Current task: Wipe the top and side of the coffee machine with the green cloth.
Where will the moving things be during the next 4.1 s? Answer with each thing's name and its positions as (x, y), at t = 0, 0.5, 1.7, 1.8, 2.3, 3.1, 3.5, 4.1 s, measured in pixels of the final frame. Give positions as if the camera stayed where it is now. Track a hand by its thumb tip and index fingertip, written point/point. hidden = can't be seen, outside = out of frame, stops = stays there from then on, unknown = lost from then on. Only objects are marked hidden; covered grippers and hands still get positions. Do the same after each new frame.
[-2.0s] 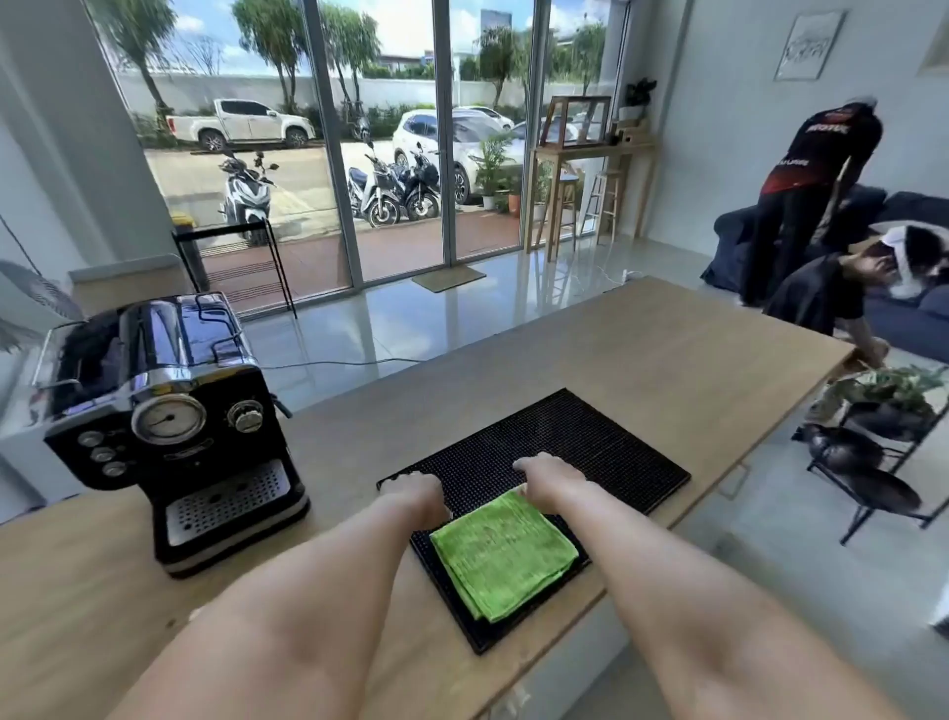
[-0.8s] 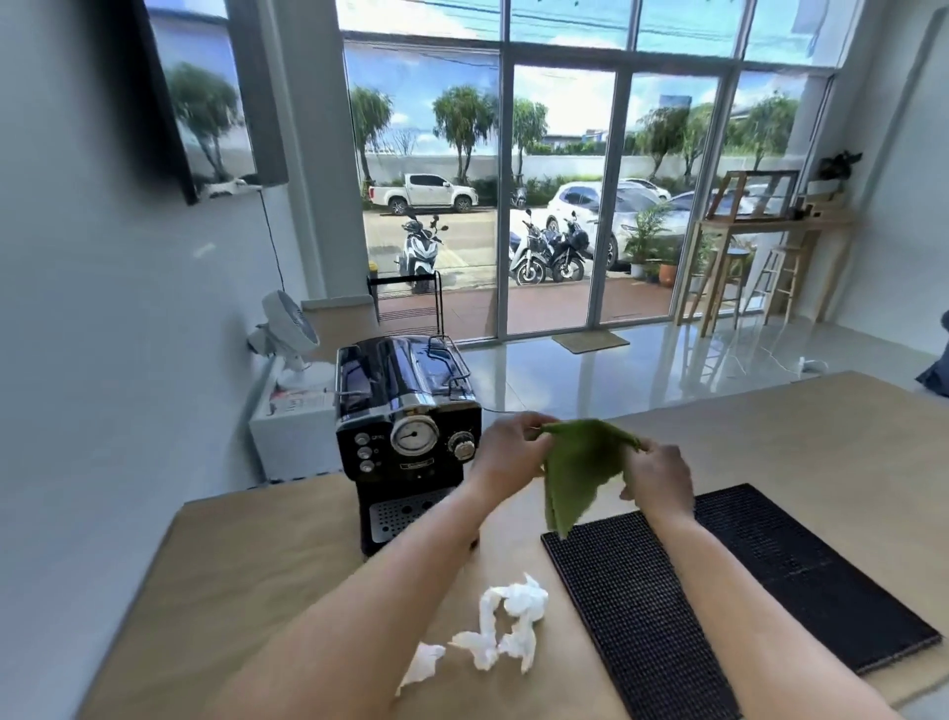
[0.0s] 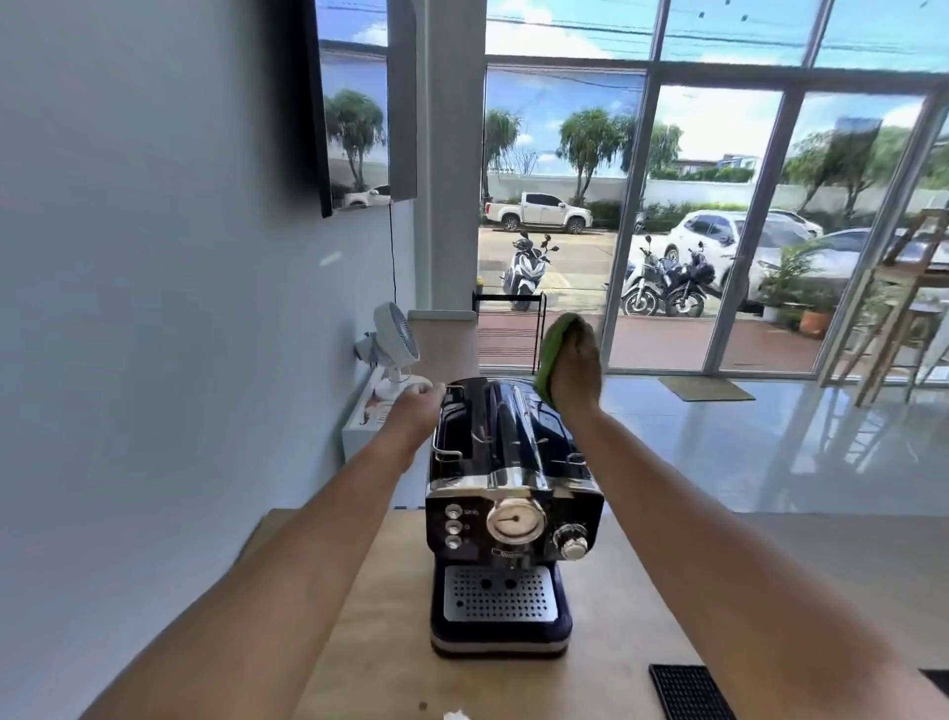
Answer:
green cloth: (553, 353) (459, 410) (472, 414) (465, 413) (473, 419) (472, 390) (462, 390) (490, 414)
left hand: (444, 385)/(453, 392) (444, 394)/(452, 396) (438, 396)/(435, 392) (436, 396)/(443, 399) (436, 396)/(449, 408) (438, 395)/(443, 404) (436, 398)/(442, 408) (438, 396)/(449, 416)
right hand: (577, 327)/(565, 323) (454, 406)/(466, 380) (485, 411)/(493, 381) (467, 409)/(473, 374) (453, 423)/(453, 399) (466, 373)/(478, 385) (453, 376)/(458, 378) (470, 418)/(476, 390)

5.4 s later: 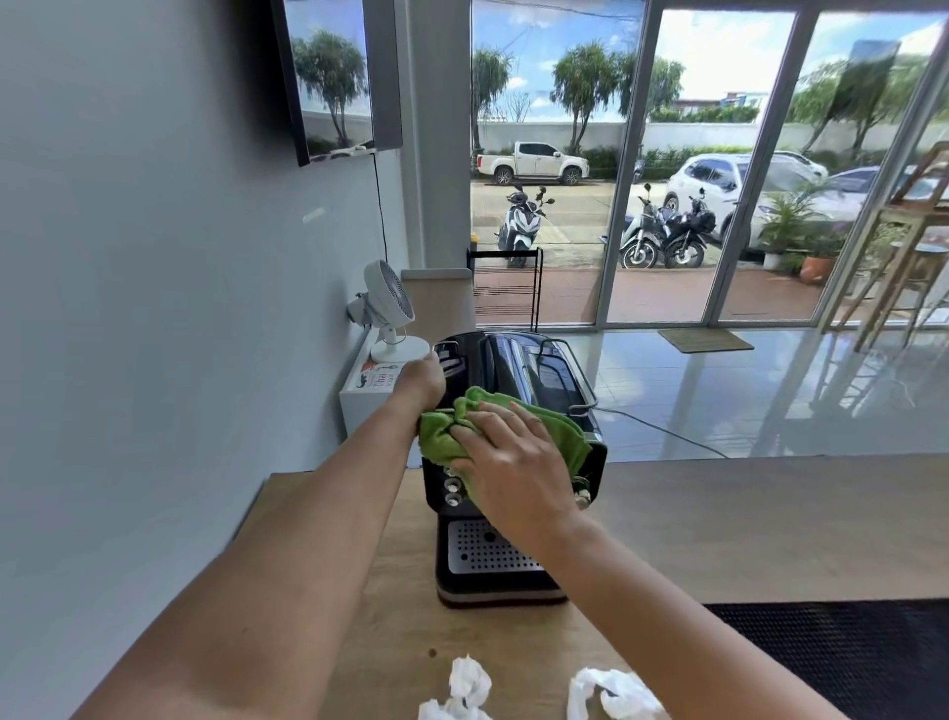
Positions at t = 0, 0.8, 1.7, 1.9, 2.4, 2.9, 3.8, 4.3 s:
green cloth: (497, 426) (507, 372) (498, 363) (480, 353) (531, 369) (577, 400) (508, 376) (491, 378)
right hand: (456, 460)/(460, 436) (458, 367)/(486, 342) (478, 347)/(496, 327) (466, 328)/(472, 336) (547, 360)/(546, 350) (592, 377)/(584, 399) (496, 364)/(499, 341) (487, 373)/(488, 346)

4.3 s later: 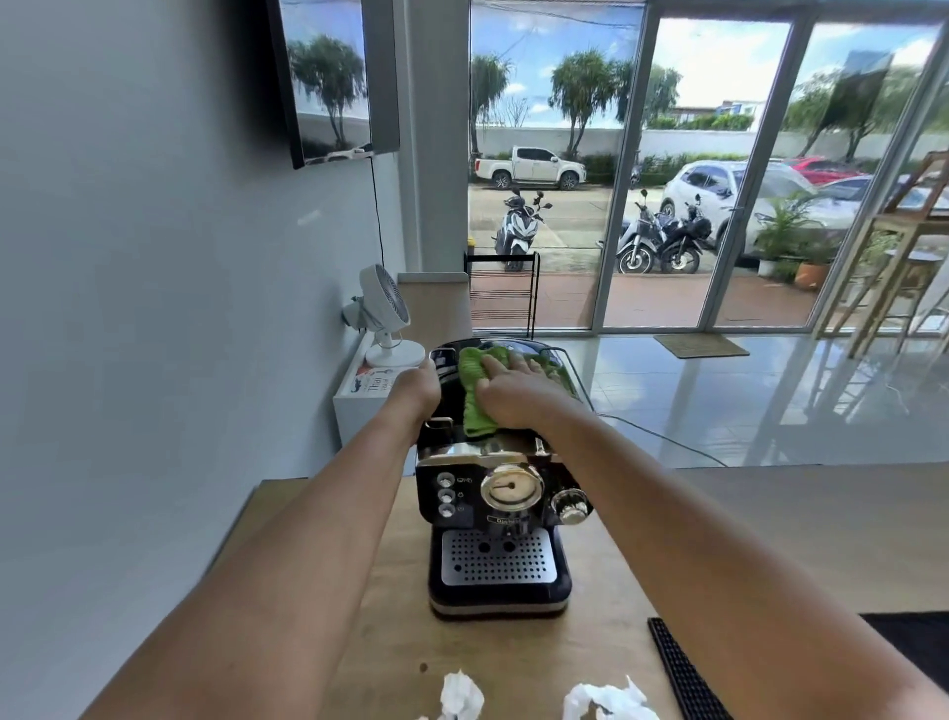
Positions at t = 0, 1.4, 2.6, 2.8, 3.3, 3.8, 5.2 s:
green cloth: (486, 386) (543, 458) (526, 341) (424, 355) (552, 354) (464, 341) (491, 392)
left hand: (429, 358)/(427, 370) (417, 371)/(420, 384) (420, 375)/(434, 388) (422, 371)/(432, 384) (424, 372)/(439, 387) (422, 376)/(436, 387) (420, 370)/(429, 386)
right hand: (482, 381)/(483, 353) (539, 493)/(513, 451) (505, 331)/(510, 340) (430, 351)/(421, 363) (516, 336)/(529, 361) (471, 339)/(466, 342) (459, 409)/(440, 383)

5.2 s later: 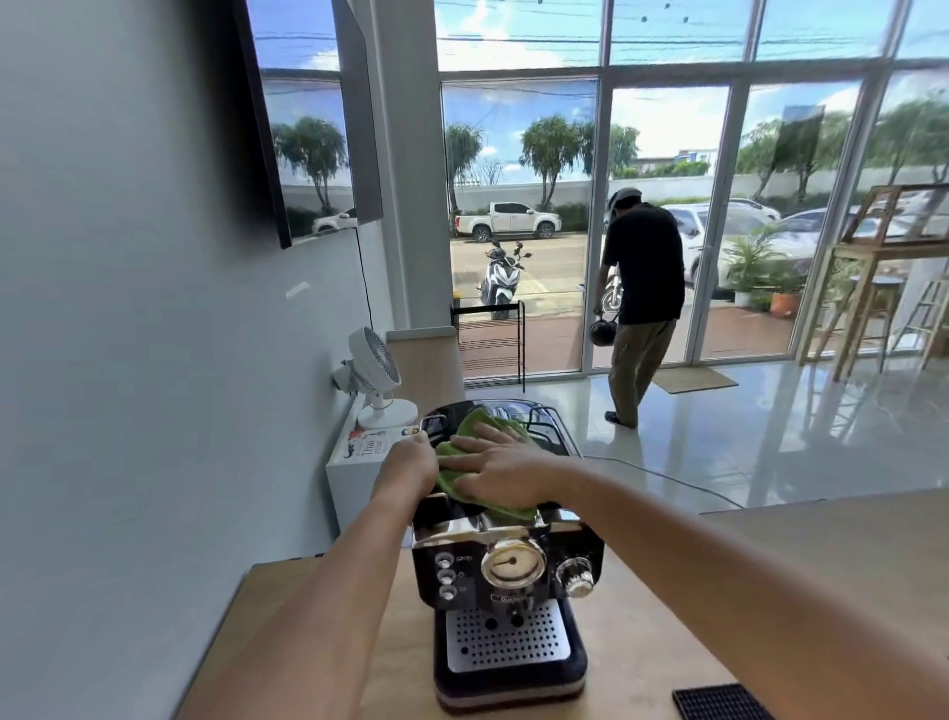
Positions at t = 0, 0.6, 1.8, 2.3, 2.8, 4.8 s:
green cloth: (483, 457) (504, 494) (478, 519) (470, 527) (561, 536) (538, 553)
right hand: (452, 478)/(432, 451) (467, 501)/(442, 476) (458, 530)/(455, 492) (464, 532)/(450, 509) (556, 547)/(546, 512) (538, 523)/(536, 507)

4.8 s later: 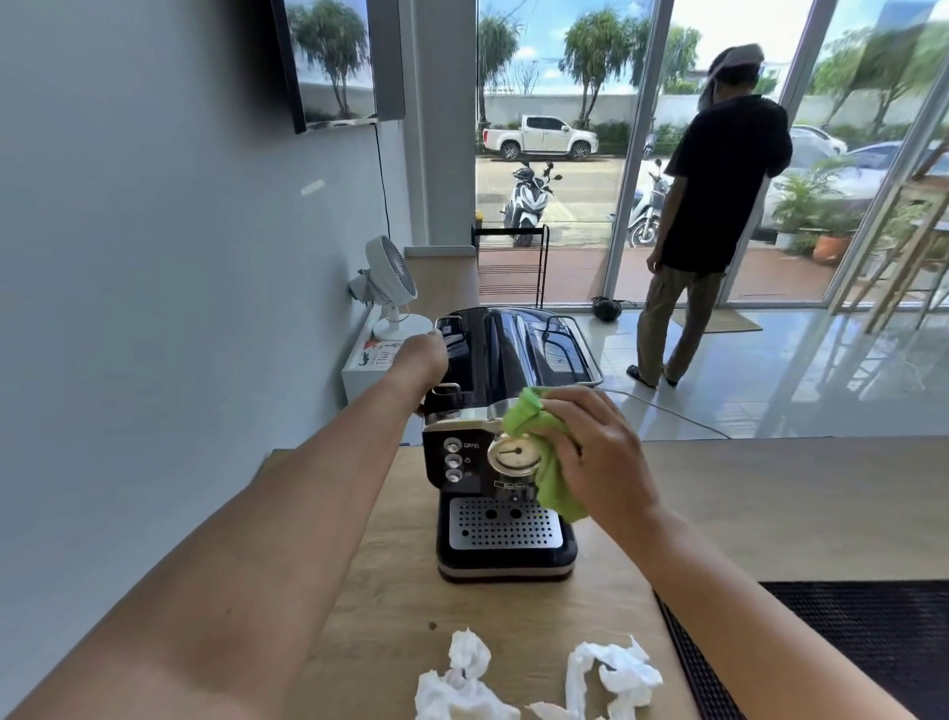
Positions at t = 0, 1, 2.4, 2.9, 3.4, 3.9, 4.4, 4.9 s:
green cloth: (543, 447) (599, 353) (535, 408) (543, 433) (678, 391) (603, 380) (573, 443) (589, 425)
black and chrome coffee machine: (509, 442) (514, 436) (488, 439) (481, 444) (502, 446) (497, 439) stops
left hand: (430, 337)/(439, 353) (437, 329)/(443, 325) (482, 303)/(483, 314) (502, 316)/(500, 324) (551, 338)/(544, 324) (569, 338)/(553, 337) (566, 340)/(556, 331) (571, 339)/(560, 330)
right hand: (545, 418)/(544, 405) (584, 297)/(582, 319) (545, 334)/(526, 352) (546, 360)/(532, 375) (745, 351)/(699, 339) (622, 350)/(587, 341) (575, 405)/(542, 431) (592, 405)/(562, 423)

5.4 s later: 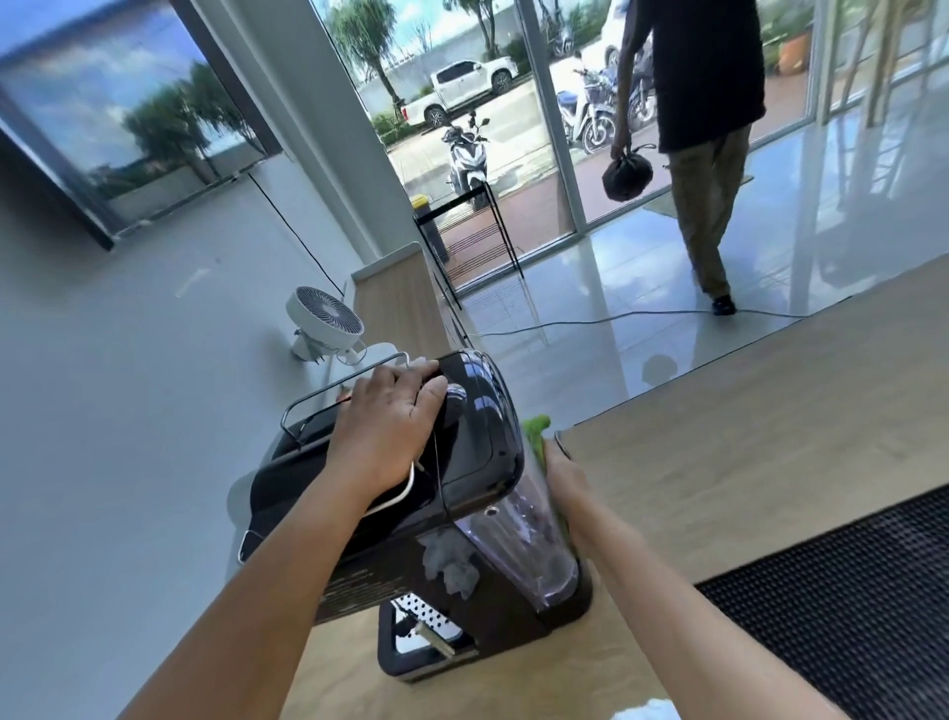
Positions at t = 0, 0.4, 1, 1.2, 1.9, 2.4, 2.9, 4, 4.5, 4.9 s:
green cloth: (537, 442) (485, 354) (535, 438) (516, 385) (510, 379) (519, 415) (484, 491) (532, 519) (554, 591) (542, 495)
right hand: (540, 428)/(512, 463) (473, 340)/(452, 370) (529, 438)/(505, 465) (512, 380)/(477, 409) (510, 378)/(481, 407) (529, 407)/(491, 402) (472, 482)/(505, 412) (542, 512)/(544, 472) (587, 545)/(598, 532) (539, 442)/(517, 404)

